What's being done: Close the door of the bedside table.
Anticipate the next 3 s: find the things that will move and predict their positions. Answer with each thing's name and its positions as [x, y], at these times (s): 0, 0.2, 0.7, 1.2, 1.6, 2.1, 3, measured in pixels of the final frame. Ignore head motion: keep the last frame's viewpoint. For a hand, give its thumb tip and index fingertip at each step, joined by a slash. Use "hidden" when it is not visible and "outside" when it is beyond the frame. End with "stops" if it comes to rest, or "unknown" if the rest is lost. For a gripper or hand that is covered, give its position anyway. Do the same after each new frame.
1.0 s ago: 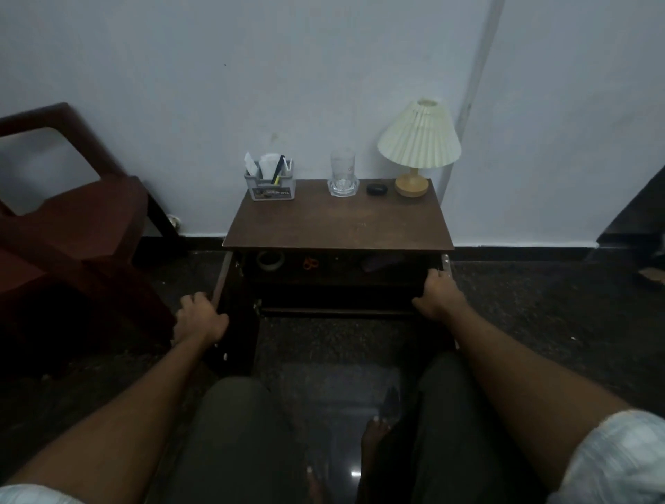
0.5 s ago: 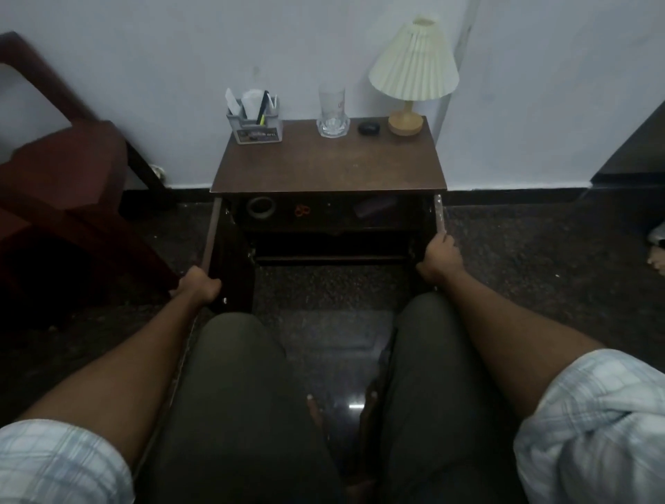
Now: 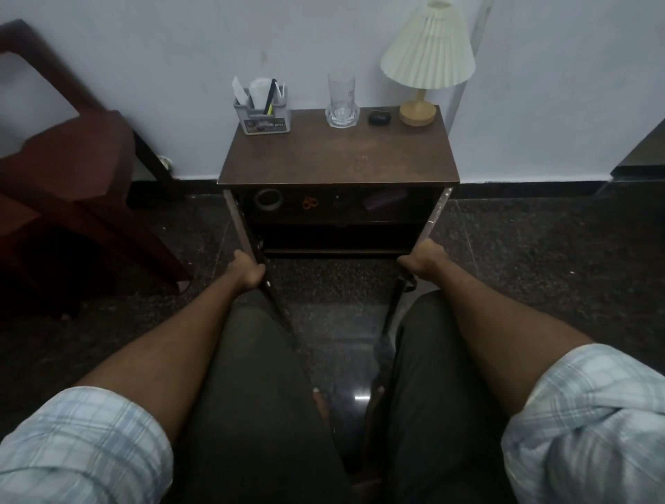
dark brown cabinet door: [253, 260] [255, 257] [268, 245] [279, 233] [282, 223] [284, 218] [284, 215]
dark brown cabinet door: [419, 255] [417, 254] [401, 243] [393, 231] [389, 224] [391, 217] [392, 214]
left hand: [262, 265]/[234, 257] [268, 263]/[261, 272] [291, 243]/[277, 258] [303, 239]/[306, 242] [315, 222]/[317, 227] [321, 208]/[318, 212] [323, 198]/[318, 205]
right hand: [400, 258]/[414, 258] [397, 260]/[403, 273] [367, 238]/[379, 254] [359, 234]/[359, 244] [354, 222]/[352, 232] [349, 207]/[347, 215] [349, 200]/[351, 215]

